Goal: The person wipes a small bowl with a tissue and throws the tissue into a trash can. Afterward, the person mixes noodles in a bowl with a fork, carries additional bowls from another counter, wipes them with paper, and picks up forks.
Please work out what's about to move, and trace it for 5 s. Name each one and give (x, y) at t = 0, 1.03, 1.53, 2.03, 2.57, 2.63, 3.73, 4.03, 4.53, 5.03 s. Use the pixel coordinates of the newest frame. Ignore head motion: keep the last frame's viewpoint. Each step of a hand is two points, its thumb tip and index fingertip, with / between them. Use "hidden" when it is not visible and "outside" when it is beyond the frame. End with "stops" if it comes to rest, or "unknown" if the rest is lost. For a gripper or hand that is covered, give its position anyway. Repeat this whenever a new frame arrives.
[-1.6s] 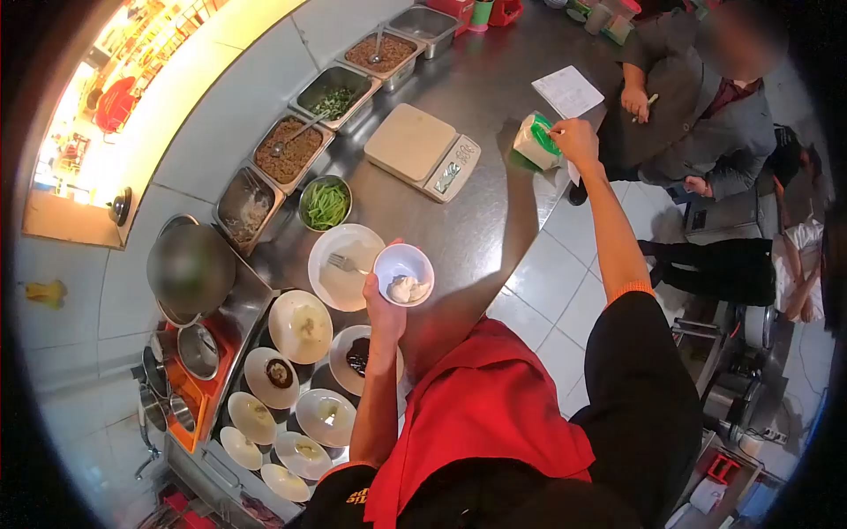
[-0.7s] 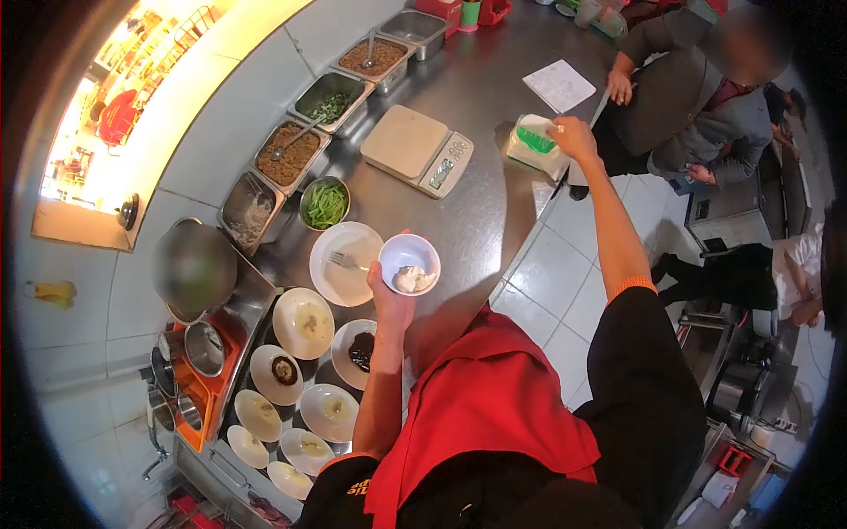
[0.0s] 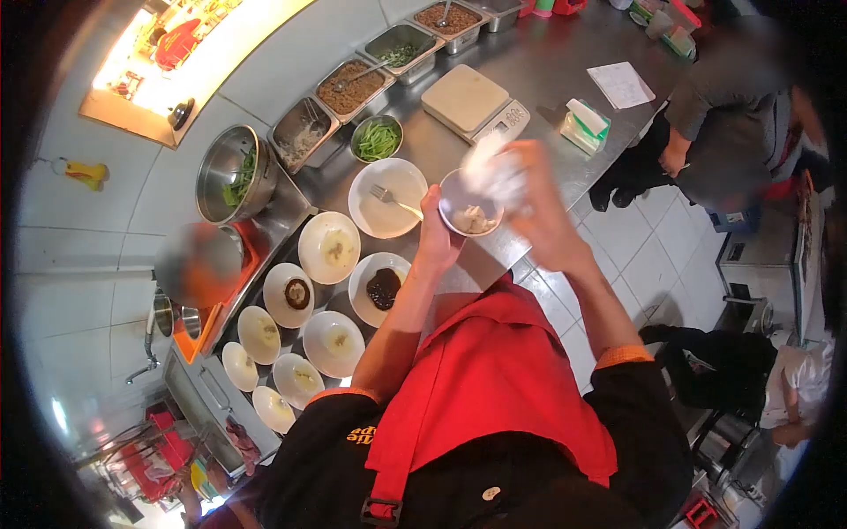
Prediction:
small white bowl: (470, 204) (476, 227) (479, 233) (469, 227) (478, 237) (476, 233) (463, 203) (464, 199) (471, 202) (475, 215)
crumpled white tissue: (495, 172) (489, 233) (484, 253) (472, 221) (511, 194) (522, 189) (479, 202) (476, 222) (474, 201) (488, 236)
left hand: (425, 185)/(464, 173) (484, 249)/(480, 189) (467, 250)/(484, 184) (433, 202)/(476, 182) (429, 213)/(476, 197) (426, 211)/(472, 197) (458, 214)/(434, 144) (458, 219)/(444, 154) (445, 183)/(454, 152) (482, 245)/(472, 171)
right hand: (518, 206)/(516, 159) (484, 260)/(472, 249) (486, 273)/(476, 251) (488, 245)/(484, 223) (526, 227)/(507, 204) (546, 207)/(527, 178) (493, 230)/(488, 206) (478, 236)/(475, 223) (489, 246)/(485, 190) (492, 271)/(478, 214)

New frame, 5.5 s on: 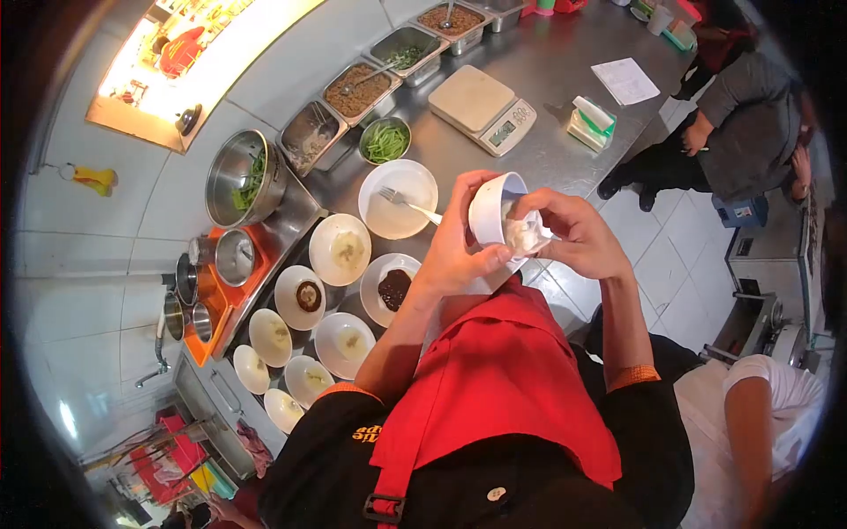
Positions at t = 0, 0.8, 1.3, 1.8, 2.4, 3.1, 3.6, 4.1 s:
small white bowl: (496, 210) (486, 211) (507, 222) (476, 195) (515, 217) (518, 218) (359, 151) (374, 131)
crumpled white tissue: (527, 234) (496, 208) (489, 162) (503, 222) (506, 184) (511, 190) (506, 226) (520, 230)
left hand: (511, 254)/(492, 173) (514, 253)/(485, 165) (521, 256)/(490, 179) (510, 230)/(459, 151) (526, 256)/(484, 161) (522, 249)/(484, 155) (470, 236)/(458, 205) (377, 166)/(364, 152)
right hand: (531, 257)/(517, 218) (528, 240)/(499, 203) (511, 179)/(496, 147) (521, 239)/(503, 209) (526, 202)/(516, 162) (535, 209)/(526, 173) (503, 230)/(507, 215) (520, 233)/(525, 221)

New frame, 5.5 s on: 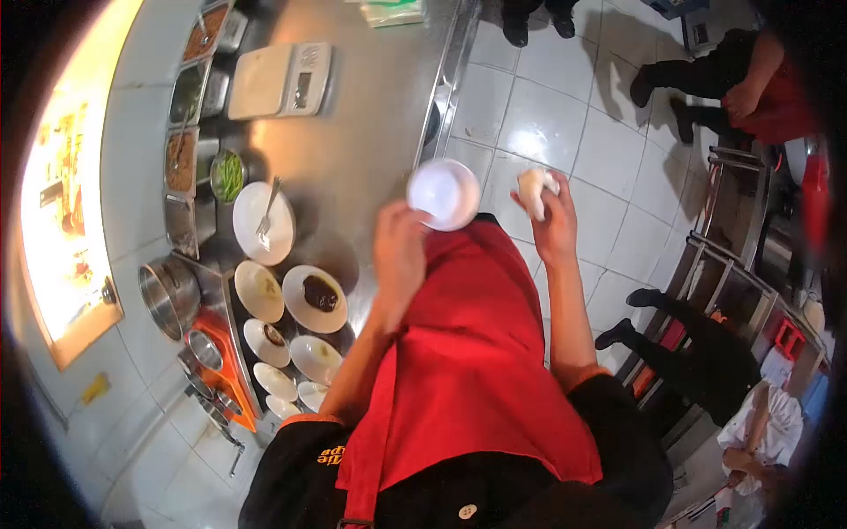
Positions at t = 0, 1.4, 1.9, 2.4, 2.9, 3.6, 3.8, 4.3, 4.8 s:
small white bowl: (443, 194) (535, 175) (554, 207) (576, 299) (506, 285) (275, 361) (259, 393) (213, 368) (195, 337)
crumpled white tissue: (535, 189) (548, 178) (566, 213) (598, 289) (529, 258) (228, 289) (219, 366) (205, 284) (182, 336)
small stained tissue scrap: hidden hidden (494, 210) (487, 283) (339, 297) hidden hidden hidden (235, 366)
left hand: (419, 227)/(423, 218) (477, 139)/(474, 131) (501, 209)/(498, 205) (493, 286)/(483, 277) (366, 296)/(347, 287) (251, 358)/(242, 329) (233, 357)/(213, 331) (205, 358)/(187, 339) (198, 335)/(193, 309)
right hand: (542, 192)/(544, 171) (543, 180)/(552, 175) (562, 214)/(569, 209) (596, 295)/(603, 273) (530, 268)/(529, 238) (236, 290)/(205, 266) (233, 357)/(200, 366) (212, 287)/(184, 271) (191, 334)/(160, 325)

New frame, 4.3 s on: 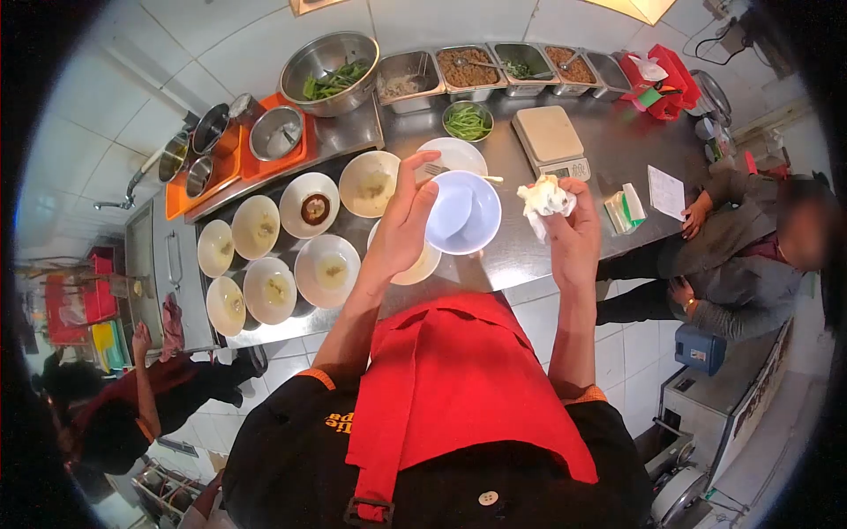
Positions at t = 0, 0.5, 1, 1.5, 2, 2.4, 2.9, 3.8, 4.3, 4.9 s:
small white bowl: (461, 212) (440, 168) (438, 169) (435, 162) (451, 181) (467, 194) (470, 202) (456, 213) (472, 194) (494, 253)
crumpled white tissue: (545, 202) (489, 172) (469, 185) (491, 173) (519, 166) (507, 148) (509, 170) (483, 162) (517, 168) (498, 195)
left hand: (432, 185)/(436, 156) (423, 161)/(440, 149) (427, 166)/(445, 154) (431, 165)/(451, 160) (449, 187)/(463, 168) (460, 198)/(471, 175) (460, 206)/(465, 171) (437, 200)/(454, 155) (465, 203)/(438, 165) (474, 224)/(485, 168)
right hand: (543, 209)/(554, 183) (493, 183)/(507, 150) (470, 194)/(483, 169) (486, 180)/(499, 156) (512, 166)/(530, 144) (501, 162)/(509, 134) (501, 181)/(520, 161) (492, 182)/(485, 150) (507, 182)/(520, 156) (512, 204)/(501, 175)

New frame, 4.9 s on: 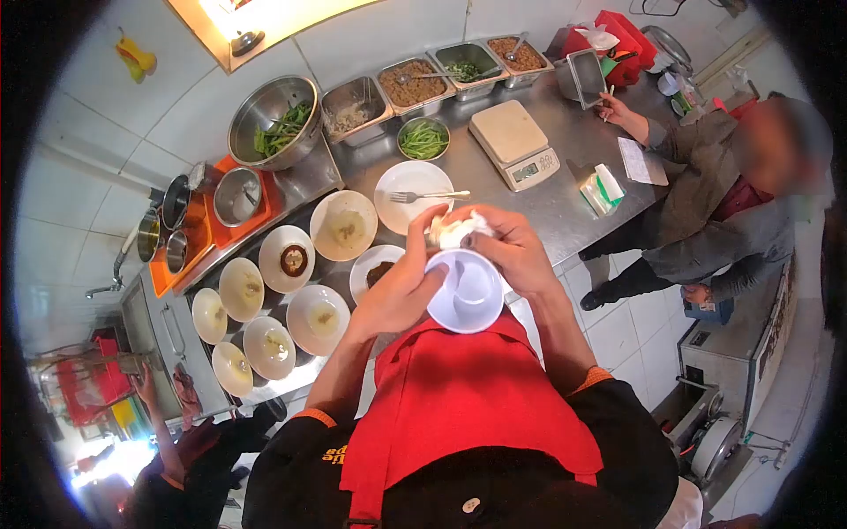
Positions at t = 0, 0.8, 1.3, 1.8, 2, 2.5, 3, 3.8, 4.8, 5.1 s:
small white bowl: (463, 291) (451, 254) (427, 244) (402, 234) (418, 237) (409, 220) (429, 207) (448, 255) (435, 218) (427, 220)
crumpled white tissue: (457, 230) (483, 204) (468, 224) (475, 193) (456, 187) (461, 193) (479, 185) (437, 211) (475, 201) (470, 207)
left hand: (438, 266)/(437, 206) (451, 264)/(408, 216) (426, 245)/(411, 186) (394, 222)/(359, 177) (405, 211)/(383, 182) (361, 199)/(380, 190) (383, 213)/(383, 190) (419, 212)/(419, 200) (410, 215)/(403, 197) (407, 209)/(405, 190)
right hand: (473, 236)/(456, 209) (471, 231)/(482, 185) (475, 239)/(463, 209) (478, 205)/(472, 178) (466, 198)/(457, 173) (461, 204)/(454, 180) (466, 203)/(474, 167) (463, 219)/(443, 192) (467, 204)/(457, 190) (464, 211)/(452, 192)

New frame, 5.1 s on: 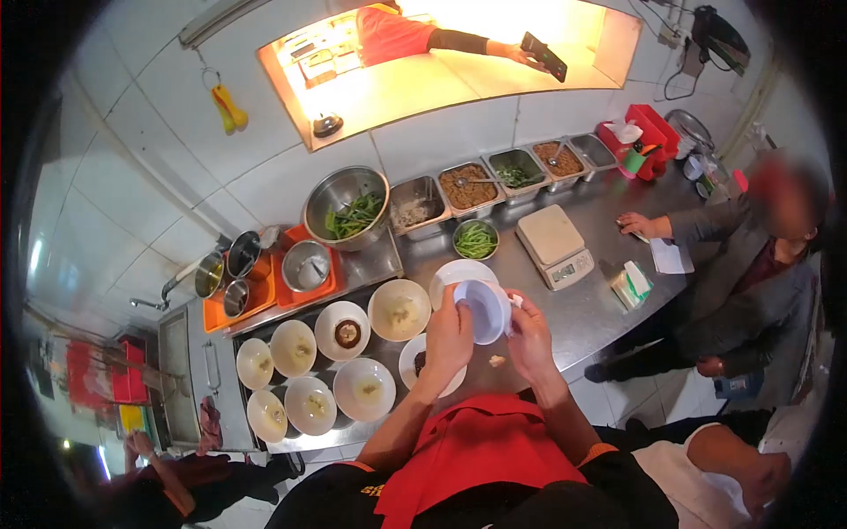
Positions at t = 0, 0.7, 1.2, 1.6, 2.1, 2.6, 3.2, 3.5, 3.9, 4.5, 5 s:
small white bowl: (480, 312) (473, 310) (477, 303) (472, 299) (475, 308) (496, 297) (548, 231) stops
crumpled white tissue: (515, 304) (513, 315) (518, 283) (511, 289) (516, 283) (553, 295) (596, 349) (595, 356) (581, 327) (606, 270) (604, 268)
left hand: (465, 303)/(463, 286) (466, 301)/(470, 288) (482, 311)/(490, 307) (477, 305)/(489, 306) (476, 313)/(488, 301) (473, 297)/(477, 285) (545, 235)/(526, 231) (544, 268)/(527, 259) (502, 361)/(506, 353) (505, 362)/(502, 358) (508, 351)/(505, 349)
right hand: (510, 307)/(501, 291) (521, 314)/(510, 297) (520, 296)/(521, 275) (516, 312)/(510, 290) (527, 301)/(522, 279) (556, 305)/(552, 288) (594, 355)/(597, 343) (591, 360)/(598, 349) (585, 335)/(590, 311) (618, 270)/(613, 251) (610, 271)/(610, 251)

